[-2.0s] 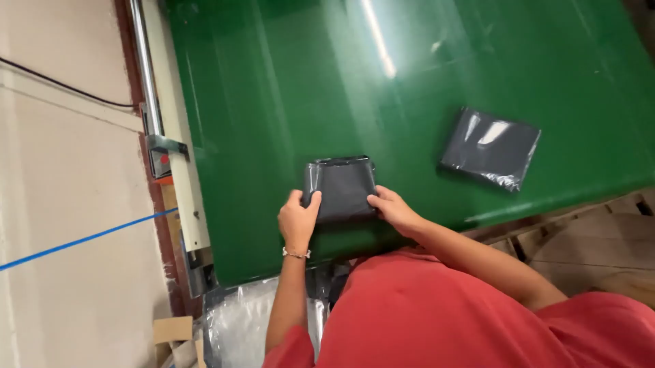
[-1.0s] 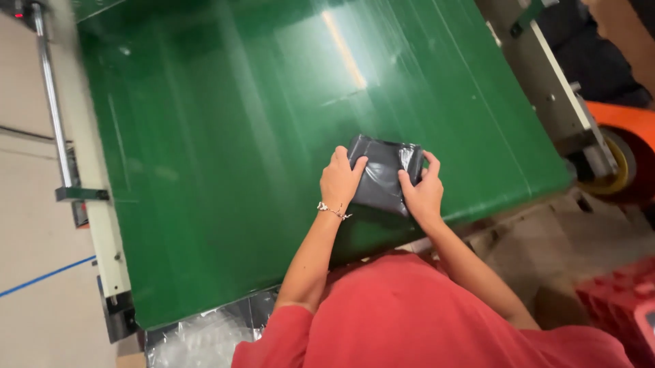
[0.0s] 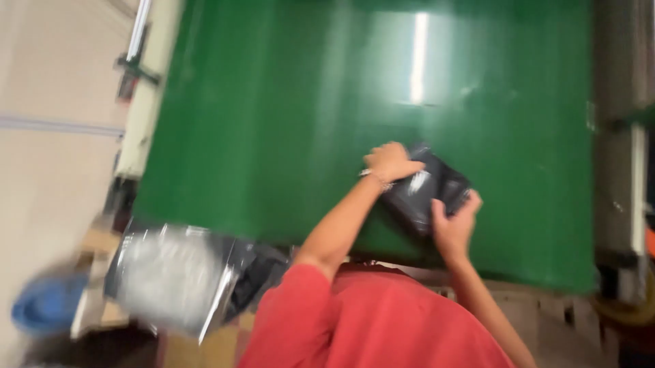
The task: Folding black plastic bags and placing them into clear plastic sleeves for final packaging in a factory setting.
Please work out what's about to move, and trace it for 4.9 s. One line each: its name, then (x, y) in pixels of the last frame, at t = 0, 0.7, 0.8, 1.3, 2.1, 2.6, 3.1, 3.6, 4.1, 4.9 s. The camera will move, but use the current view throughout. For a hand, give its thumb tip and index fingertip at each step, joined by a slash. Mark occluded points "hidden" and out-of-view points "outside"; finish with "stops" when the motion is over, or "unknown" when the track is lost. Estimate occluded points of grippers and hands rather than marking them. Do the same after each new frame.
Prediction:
folded black bag bundle: (425, 190) (350, 200) (341, 198) (325, 209) (397, 247) (381, 211) (341, 215) (340, 208) (347, 216) (305, 164)
clear plastic sleeve: hidden hidden (168, 277) (171, 276) (317, 152) (311, 151) (323, 145) (333, 146) (342, 180) (308, 174)
left hand: (422, 167)/(399, 161) (205, 282)/(200, 286) (208, 295)/(202, 289) (159, 297)/(159, 297) (350, 190)/(336, 175) (341, 168)/(339, 170) (349, 173)/(354, 172) (301, 192)/(292, 189) (303, 219)/(301, 217) (178, 234)/(180, 232)
right hand: (437, 201)/(469, 190) (344, 195)/(351, 190) (336, 195)/(345, 192) (322, 208)/(332, 212) (413, 240)/(412, 243) (392, 207)/(394, 209) (343, 207)/(350, 198) (369, 187)/(382, 189) (379, 215)/(389, 209) (356, 194)/(355, 181)

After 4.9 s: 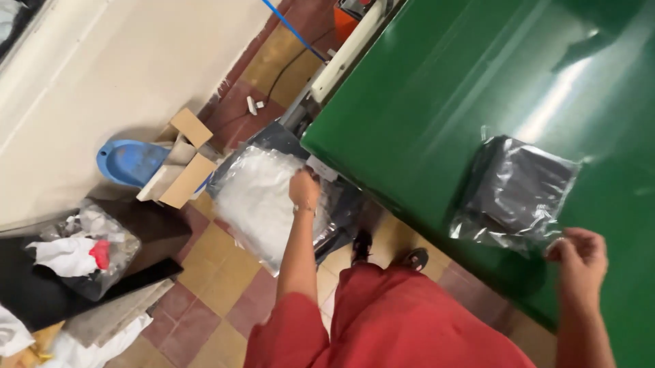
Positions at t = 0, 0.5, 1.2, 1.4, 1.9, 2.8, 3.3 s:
clear plastic sleeve: (517, 194) (517, 194) (517, 194) (519, 195) (516, 188) (504, 196) (498, 196)
small white label: (320, 169) (319, 168) (431, 247) (498, 266) (504, 254) (558, 188) (548, 187)
left hand: (314, 176)/(313, 174) (312, 163)/(310, 163) (428, 243)/(431, 240) (499, 261)/(501, 250) (520, 235)/(504, 232) (560, 261)/(552, 253) (582, 270)/(576, 256)
right hand: (562, 245)/(569, 233) (602, 266)/(618, 257) (424, 250)/(433, 232) (494, 276)/(489, 279) (504, 259)/(495, 258) (530, 260)/(529, 241) (530, 268)/(563, 281)

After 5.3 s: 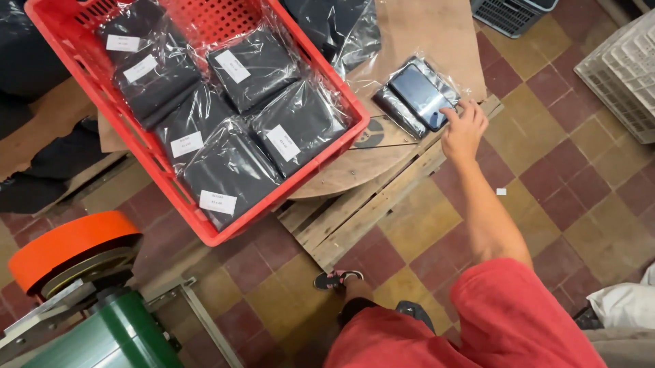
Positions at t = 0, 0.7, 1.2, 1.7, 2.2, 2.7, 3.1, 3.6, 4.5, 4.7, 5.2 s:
right hand: (452, 122)/(441, 111) (282, 317)/(279, 314) outside outside outside outside outside outside outside outside outside

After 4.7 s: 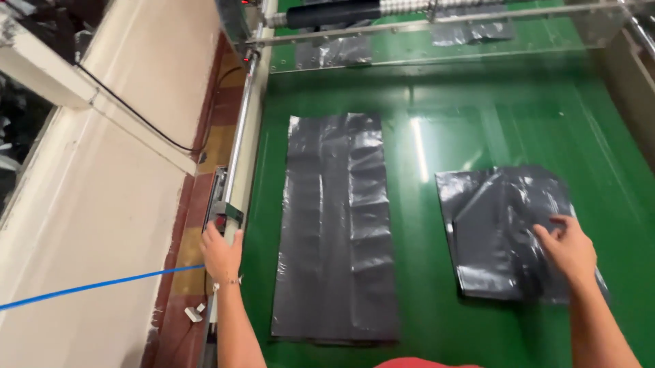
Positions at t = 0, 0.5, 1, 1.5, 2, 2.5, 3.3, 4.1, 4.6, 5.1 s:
stack of black plastic bags: (512, 233) (504, 233) (506, 236) (504, 234) (497, 237) (507, 259) (515, 265) (528, 283) stops
loose black plastic bag: (333, 13) (333, 13) (333, 13) (333, 13) hidden hidden hidden hidden (329, 20) (318, 14)
left hand: (240, 231)/(212, 224) (451, 271)/(442, 259) (491, 214)/(476, 209) (467, 210)/(465, 198) (478, 218)/(489, 223) (430, 225)/(453, 233) (506, 296)/(482, 250) (408, 203)/(403, 205) (354, 218)/(353, 219) (348, 210)/(353, 214)
right hand: (536, 228)/(551, 222) (556, 215)/(565, 207) (565, 204)/(576, 185) (541, 184)/(542, 163) (520, 189)/(519, 174) (585, 277)/(578, 279) (559, 254)/(577, 229) (495, 277)/(486, 256) (365, 28)/(374, 25) (362, 8)/(371, 1)

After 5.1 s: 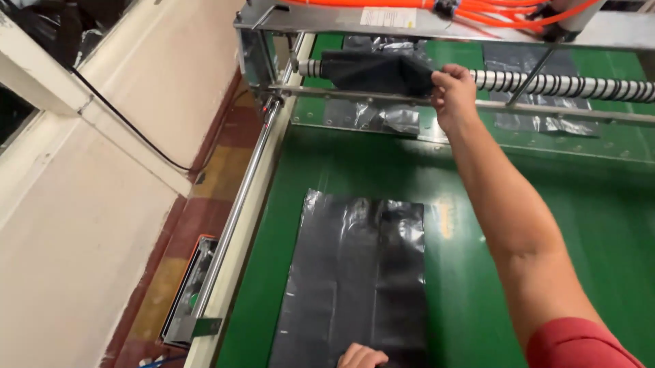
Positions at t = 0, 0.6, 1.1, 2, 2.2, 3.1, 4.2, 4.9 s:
loose black plastic bag: (377, 74) (377, 265) (373, 321) outside outside (286, 323) (385, 318) (391, 291)
left hand: (382, 358)/(388, 364) (334, 333)/(380, 326) outside outside outside outside outside outside
right hand: (434, 75)/(448, 69) outside/(419, 365) outside outside outside (437, 261)/(421, 258) (424, 254)/(408, 235) unknown

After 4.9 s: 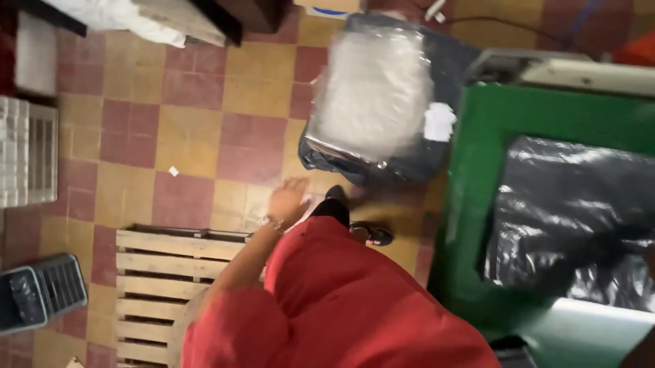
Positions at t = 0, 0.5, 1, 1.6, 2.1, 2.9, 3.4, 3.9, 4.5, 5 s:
left hand: (312, 199)/(309, 179) (215, 146)/(218, 142) (159, 53)/(159, 54) outside outside outside outside outside outside outside

